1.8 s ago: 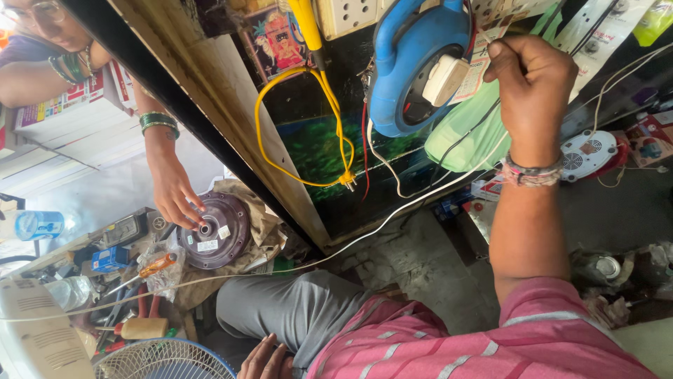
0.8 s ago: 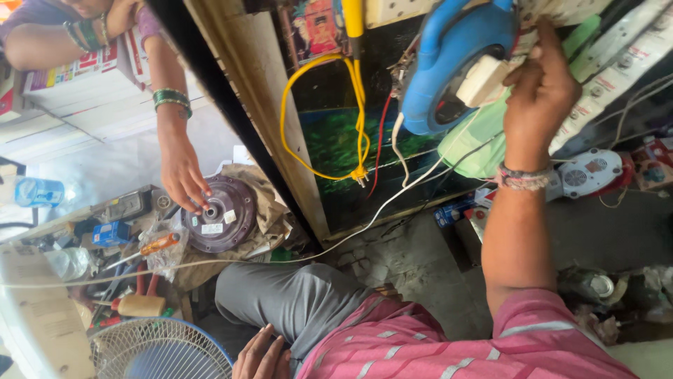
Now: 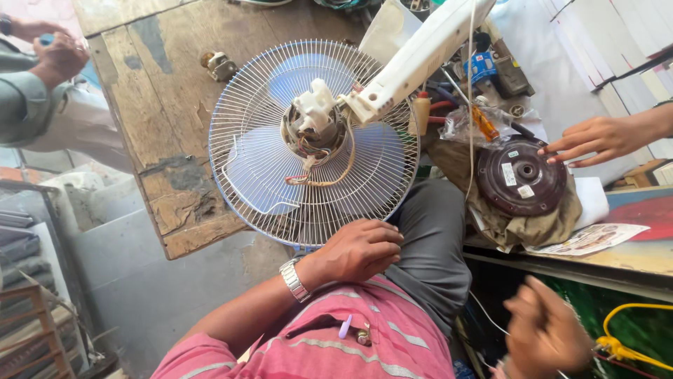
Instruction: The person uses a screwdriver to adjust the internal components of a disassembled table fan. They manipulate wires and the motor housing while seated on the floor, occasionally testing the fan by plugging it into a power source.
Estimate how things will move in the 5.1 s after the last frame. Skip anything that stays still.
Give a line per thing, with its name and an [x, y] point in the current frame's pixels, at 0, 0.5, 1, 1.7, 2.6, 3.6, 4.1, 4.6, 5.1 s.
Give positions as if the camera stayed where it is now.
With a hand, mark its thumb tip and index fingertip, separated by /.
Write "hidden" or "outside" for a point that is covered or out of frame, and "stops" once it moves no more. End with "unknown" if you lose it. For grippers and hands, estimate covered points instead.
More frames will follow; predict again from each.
orange-handled screwdriver: [482, 119] [482, 119] [482, 119] [482, 119] [480, 107] outside outside outside outside
white table fan with blue blades: [316, 135] [316, 123] [317, 106] stops
left hand: [396, 262]/[397, 252] [375, 235]/[378, 223] [358, 215]/[357, 204] [367, 208]/[367, 197] [368, 214]/[361, 204] [364, 217]/[356, 204] [367, 208]/[360, 196] stops
right hand: [529, 286]/[535, 280] [416, 240]/[417, 235] [409, 235]/[412, 229] [410, 238]/[413, 232] [482, 106]/[489, 97] outside outside outside outside

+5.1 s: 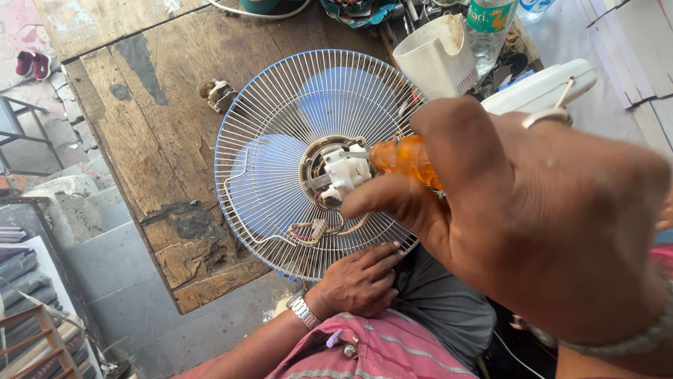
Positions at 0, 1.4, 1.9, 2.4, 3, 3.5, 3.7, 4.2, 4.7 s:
orange-handled screwdriver: [400, 158] [389, 231] [396, 213] [473, 371] [447, 361] [476, 363] [436, 346] [500, 320] [470, 341]
left hand: [392, 292]/[385, 280] [393, 301]/[385, 287] stops
right hand: [372, 193]/[419, 132] [368, 195]/[372, 134] [379, 170]/[382, 114] [484, 283]/[550, 274] [448, 267]/[503, 262] [484, 270]/[557, 280] [460, 263]/[520, 264] [520, 280]/[575, 287] [479, 306]/[528, 315]

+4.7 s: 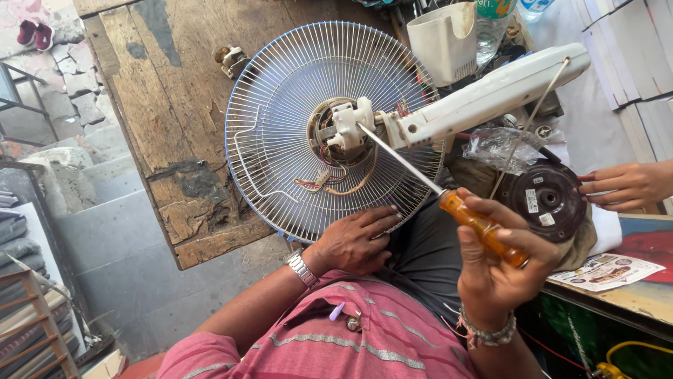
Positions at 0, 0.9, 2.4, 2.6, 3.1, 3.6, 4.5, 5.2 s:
orange-handled screwdriver: [461, 211] [476, 167] [489, 241] [480, 248] [483, 247] [484, 247] [497, 250] [484, 251]
left hand: [387, 256]/[378, 243] [388, 257]/[379, 244] [385, 259]/[376, 248] [384, 260]/[375, 248] [381, 261]/[374, 249] [381, 259]/[375, 249] [392, 277]/[383, 265] [389, 275]/[383, 262]
right hand: [467, 226]/[508, 229] [498, 172]/[521, 165] [505, 252]/[567, 248] [488, 260]/[553, 253] [488, 256]/[548, 254] [489, 258]/[551, 255] [506, 258]/[564, 264] [488, 261]/[543, 254]

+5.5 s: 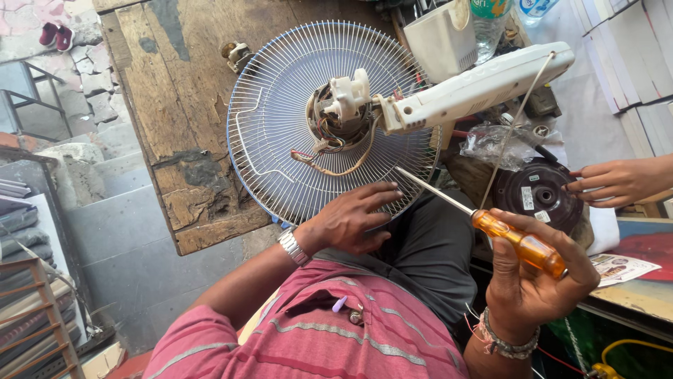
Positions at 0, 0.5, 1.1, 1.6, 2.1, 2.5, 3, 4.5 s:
orange-handled screwdriver: [494, 227] [497, 223] [493, 222] [499, 219] [640, 215] [618, 169] [547, 142] hidden
white table fan with blue blades: [339, 120] [342, 120] [343, 119] [341, 120] [347, 123] [352, 128] [357, 128] [360, 133]
left hand: [387, 237]/[378, 223] [388, 242]/[382, 227] [389, 242]/[385, 228] [387, 241]/[381, 228] [394, 243]/[389, 230] [397, 241]/[393, 228] [399, 239]/[396, 227] [406, 241]/[399, 228]
right hand: [498, 237]/[560, 237] [508, 234]/[564, 234] [508, 233]/[562, 233] [511, 232]/[572, 231] [603, 223]/[660, 240] [599, 168]/[635, 171] [533, 159]/[539, 152] [409, 254]/[407, 252]

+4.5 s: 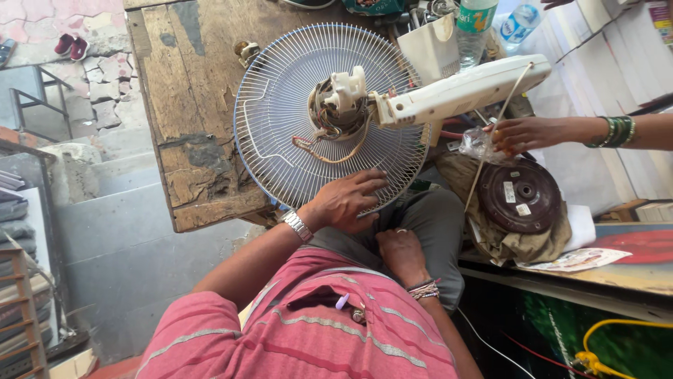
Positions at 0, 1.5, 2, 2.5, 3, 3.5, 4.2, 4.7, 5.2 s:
white table fan with blue blades: [335, 114] [337, 108] [346, 105] stops
right hand: [382, 241]/[380, 239] [358, 252]/[357, 250] [379, 254]/[380, 255] [390, 237]/[389, 228] [463, 113]/[469, 110] [472, 115]/[478, 100] [449, 123]/[454, 115] [482, 113]/[465, 99] [472, 119]/[477, 95]

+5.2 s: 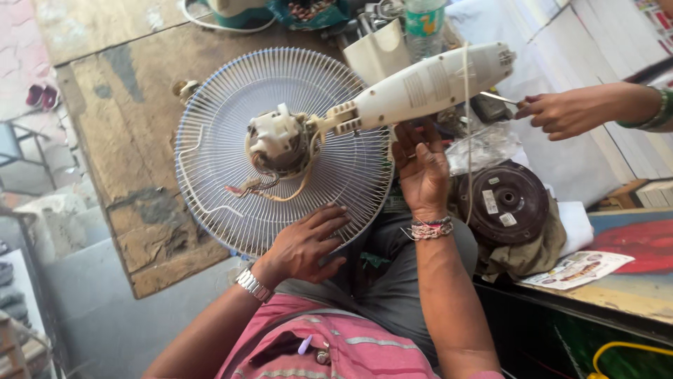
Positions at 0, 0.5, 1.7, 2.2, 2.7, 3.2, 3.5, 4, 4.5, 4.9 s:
left hand: [341, 261]/[333, 247] [341, 262]/[336, 246] [348, 252]/[342, 244] [353, 212]/[347, 211] [355, 204]/[352, 202] [352, 200]/[350, 198] [351, 207]/[351, 204] [358, 203]/[357, 196] [363, 224]/[362, 217] [358, 237]/[359, 227]
right hand: [419, 147]/[423, 118] [401, 150]/[414, 124] [384, 155]/[399, 141] [389, 156]/[404, 141] [386, 154]/[398, 140] [383, 152]/[395, 139] [383, 154]/[393, 140] [336, 152]/[341, 125] [313, 110]/[312, 95] [306, 107]/[302, 92]

